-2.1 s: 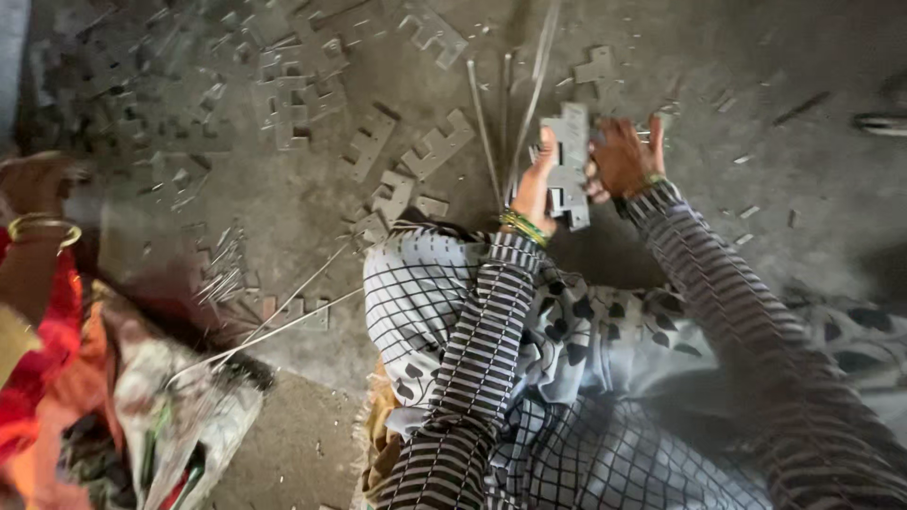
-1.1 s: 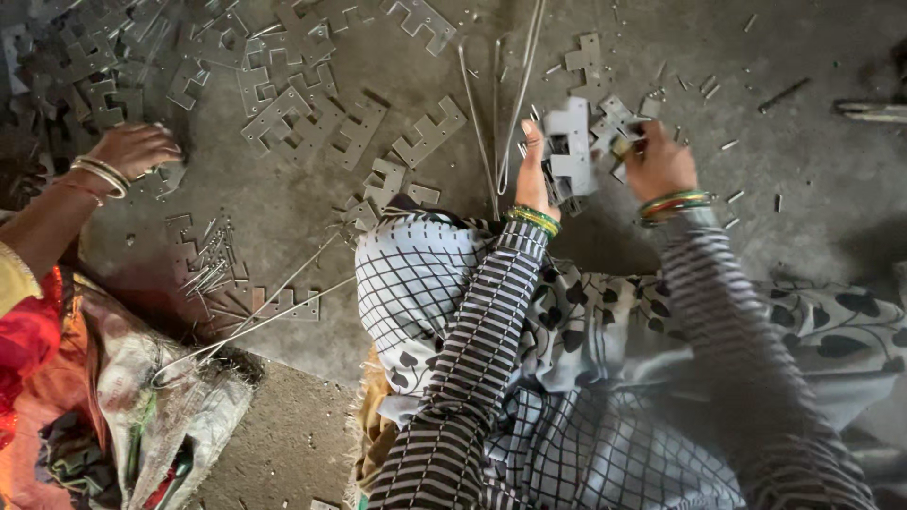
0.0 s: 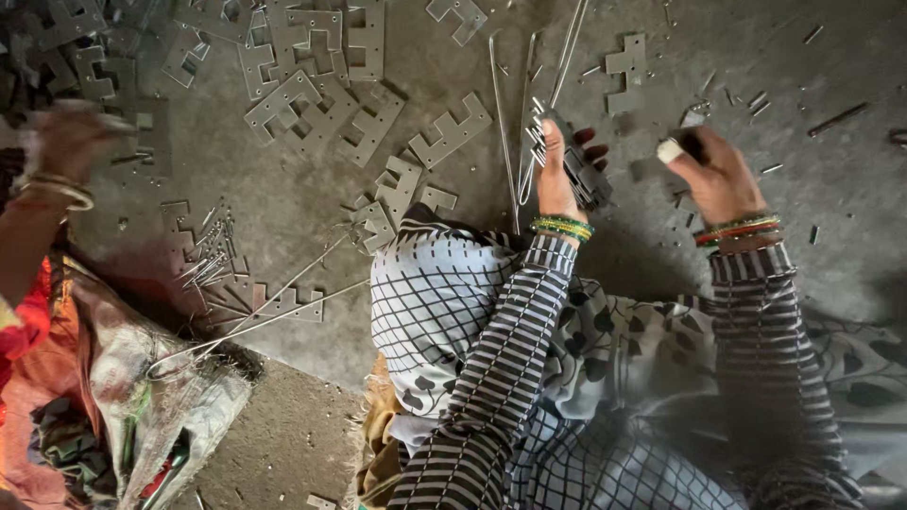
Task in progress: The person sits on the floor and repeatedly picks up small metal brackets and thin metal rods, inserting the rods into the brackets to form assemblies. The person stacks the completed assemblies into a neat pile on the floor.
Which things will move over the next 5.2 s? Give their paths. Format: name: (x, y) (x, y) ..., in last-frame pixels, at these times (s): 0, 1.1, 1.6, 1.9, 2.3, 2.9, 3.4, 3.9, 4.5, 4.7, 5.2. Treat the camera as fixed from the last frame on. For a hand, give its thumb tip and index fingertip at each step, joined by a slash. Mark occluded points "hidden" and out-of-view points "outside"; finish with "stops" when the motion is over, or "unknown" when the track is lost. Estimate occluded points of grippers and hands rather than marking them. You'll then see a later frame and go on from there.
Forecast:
stack of notched metal brackets: (574, 163) (564, 170) (582, 168) (589, 185) (637, 195) (649, 194) (645, 194) (879, 256) outside outside hidden
short two-pronged wire hook: (513, 135) (513, 135) (513, 135) (513, 135) (513, 135) (513, 135) (513, 135) (513, 135) (513, 135) (513, 135) (512, 113)
left hand: (544, 130)/(584, 131) (523, 138)/(555, 131) (548, 131)/(578, 135) (571, 146)/(591, 153) (615, 168)/(636, 168) (609, 209)/(621, 172) (612, 212)/(619, 169) (810, 257)/(847, 211) outside outside (767, 199)/(804, 140)
right hand: (668, 154)/(672, 151) (642, 219)/(636, 205) (668, 264)/(658, 244) (794, 155)/(826, 150) (646, 243)/(660, 198) (660, 219)/(721, 166) (669, 218)/(678, 177) outside outside outside outside

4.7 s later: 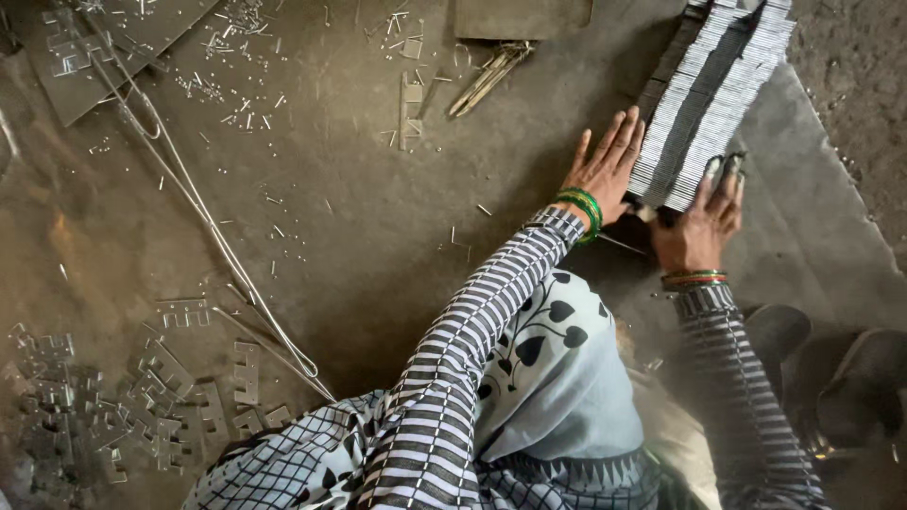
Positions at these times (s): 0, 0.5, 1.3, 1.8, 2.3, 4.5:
long looped wire rake: (184, 184) (184, 184) (214, 259) (191, 227) (196, 243) (172, 57)
short two-pronged wire hook: (276, 351) (270, 342) (261, 327) (240, 340) (213, 363) (280, 317)
left hand: (625, 203)/(636, 120) (436, 247)/(404, 211) (317, 338)/(328, 336) (289, 354)/(286, 356) (296, 362)/(265, 373) (357, 335)/(333, 325)
right hand: (647, 214)/(724, 166) (670, 200)/(733, 160) (322, 330)/(328, 312) (292, 317)/(309, 293) (333, 308)/(336, 299) (271, 108)/(285, 115)

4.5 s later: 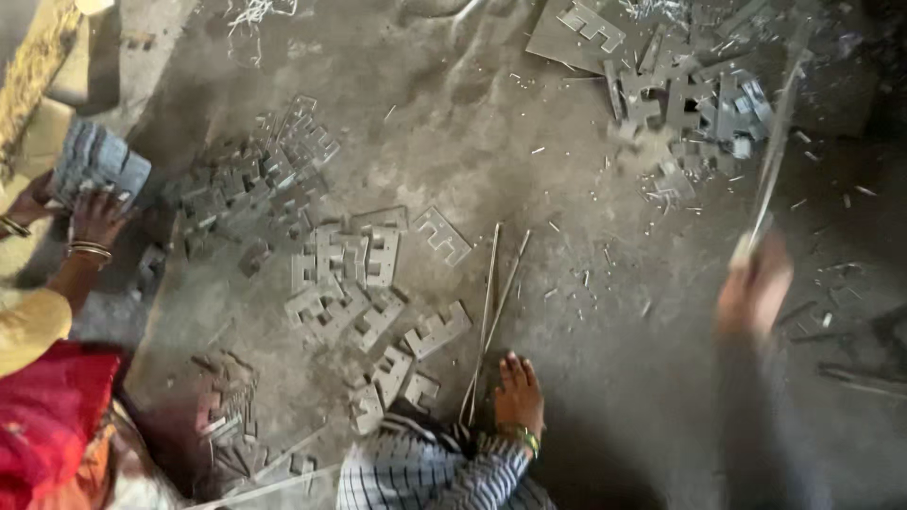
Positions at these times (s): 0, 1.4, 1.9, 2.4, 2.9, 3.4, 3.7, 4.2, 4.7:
long looped wire rake: (777, 135) (765, 92) (712, 189) (778, 466) (825, 280) outside outside outside (805, 405)
short two-pronged wire hook: (495, 312) (495, 312) (495, 312) (495, 312) (495, 312) (495, 312) (495, 312) (495, 312) (543, 308)
heap of loose metal brackets: (687, 113) (687, 113) (685, 134) (705, 229) (738, 222) (735, 251) (722, 196) stops
left hand: (529, 394)/(521, 363) (532, 384)/(528, 358) (532, 371)/(526, 348) (562, 418)/(549, 381) (571, 418)/(564, 387) (589, 443)/(585, 417) (581, 426)/(577, 401) (584, 412)/(576, 386) (552, 392)/(536, 370)
right hand: (771, 244)/(765, 256) (732, 212)/(730, 207) (702, 392)/(709, 368) outside (795, 439)/(814, 402) outside outside outside outside

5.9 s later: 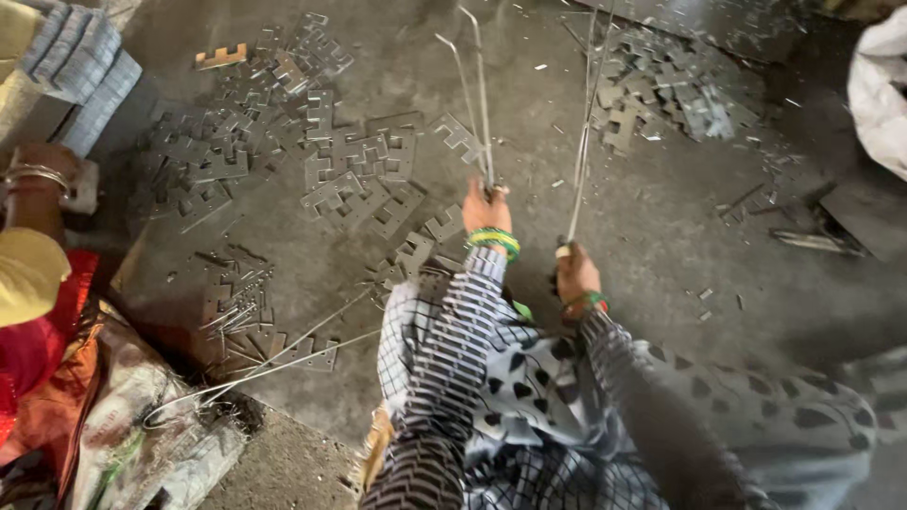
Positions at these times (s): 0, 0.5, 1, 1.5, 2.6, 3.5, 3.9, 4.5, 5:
long looped wire rake: (585, 127) (542, 150) stops
short two-pronged wire hook: (476, 106) (570, 176) (660, 84) (647, 132) (687, 202) (645, 192) (576, 197) (515, 216) (515, 216)
heap of loose metal brackets: (659, 92) (659, 92) (657, 102) (665, 112) (654, 188) (637, 202) (626, 219) stops
left hand: (499, 188)/(488, 175) (572, 198)/(559, 181) (569, 259)/(558, 240) (563, 281)/(553, 253) (563, 292)/(554, 256) (566, 273)/(555, 260) (542, 259)/(544, 240) (594, 491)/(614, 481) (644, 425)/(672, 409)
right hand: (563, 257)/(567, 246) (583, 193)/(573, 191) (655, 121)/(662, 95) (665, 204)/(667, 181) (665, 280)/(687, 250) (630, 277)/(644, 245) (575, 263)/(586, 237) (621, 351)/(627, 335) (753, 388)/(733, 359)

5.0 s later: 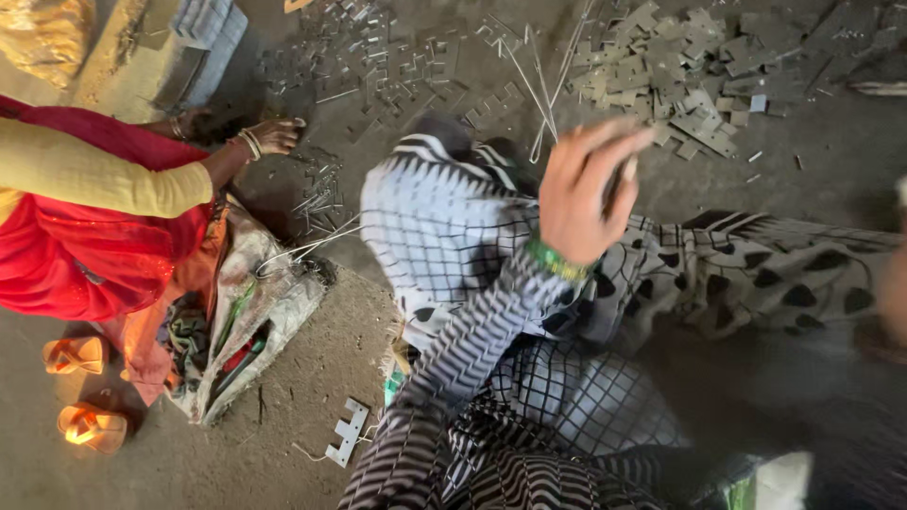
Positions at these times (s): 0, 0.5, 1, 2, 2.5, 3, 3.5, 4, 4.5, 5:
left hand: (628, 173)/(646, 139) (680, 142)/(665, 125) (658, 133)/(658, 121) (640, 113)/(641, 103) (679, 205)/(691, 183) (648, 107)/(654, 94) (579, 106)/(604, 122) (585, 93)/(612, 119) (588, 96)/(617, 126) (610, 112)/(618, 130)
right hand: (763, 145)/(747, 125) (636, 81)/(643, 69) (805, 234)/(818, 219) (731, 147)/(747, 128) (717, 130)/(713, 122) (686, 164)/(703, 145) (655, 147)/(671, 148) (683, 123)/(694, 126) (661, 142)/(676, 129) (665, 116)/(715, 89)

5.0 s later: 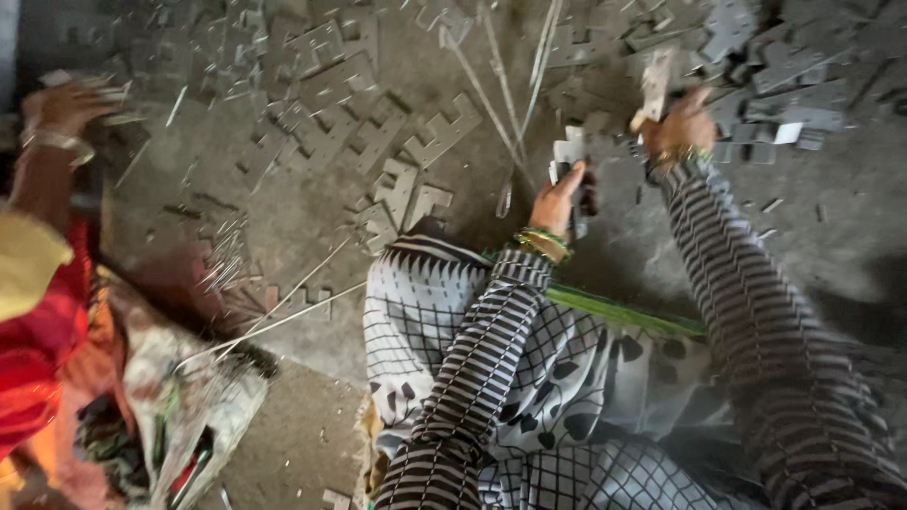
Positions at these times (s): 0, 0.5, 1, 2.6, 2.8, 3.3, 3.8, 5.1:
small stack of notched metal brackets: (571, 177) (565, 177) (567, 171) (569, 169) (570, 174) (591, 179) (578, 186) (594, 186)
left hand: (580, 164)/(589, 177) (581, 161)/(584, 166) (586, 165)/(585, 162) (586, 161)/(586, 160) (590, 163)/(591, 166) (603, 171)/(613, 183) (596, 167)/(602, 174) (588, 163)/(614, 168)
right hand: (642, 124)/(705, 88) (871, 70)/(900, 37) (786, 138)/(784, 74) (863, 129)/(877, 108) (775, 148)/(780, 109) (682, 192)/(701, 177) (698, 210)/(723, 187) (679, 201)/(684, 194)

